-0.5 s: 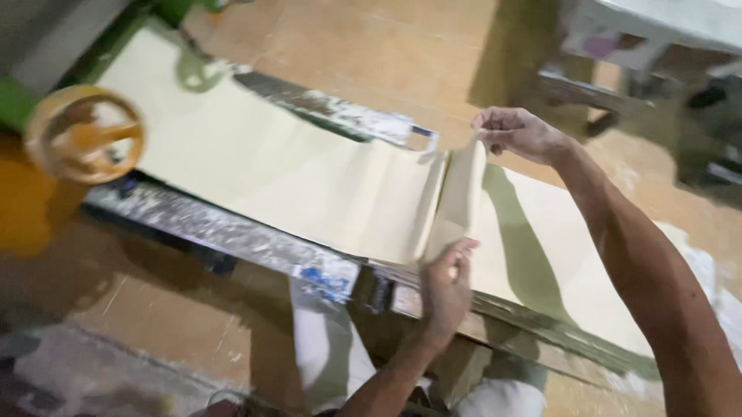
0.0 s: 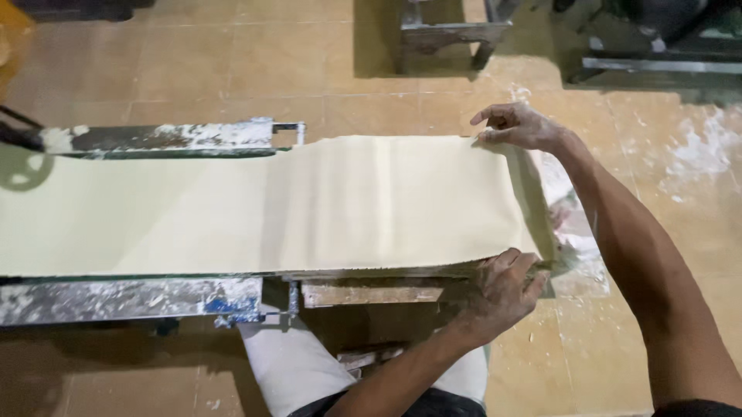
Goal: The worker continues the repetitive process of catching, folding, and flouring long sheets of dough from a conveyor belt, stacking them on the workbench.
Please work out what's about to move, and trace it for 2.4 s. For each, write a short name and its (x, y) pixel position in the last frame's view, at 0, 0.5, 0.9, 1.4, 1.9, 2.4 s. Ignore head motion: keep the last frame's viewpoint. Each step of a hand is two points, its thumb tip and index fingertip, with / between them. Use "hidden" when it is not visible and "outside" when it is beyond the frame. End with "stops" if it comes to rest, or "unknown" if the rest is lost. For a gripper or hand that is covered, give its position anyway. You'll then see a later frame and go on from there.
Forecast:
long dough sheet: (284, 211) (299, 209) stops
plastic flour bag: (570, 222) (570, 222) (572, 210) (585, 224) stops
left hand: (542, 277)/(536, 267) (576, 305)/(564, 280) (526, 401)/(537, 389) (406, 346)/(414, 339) (419, 363)/(426, 356) (394, 272)/(395, 249)
right hand: (483, 144)/(476, 129) (508, 153)/(511, 131) (575, 221)/(566, 225) (608, 229)/(596, 225) (577, 226)/(570, 225) (456, 216)/(464, 185)

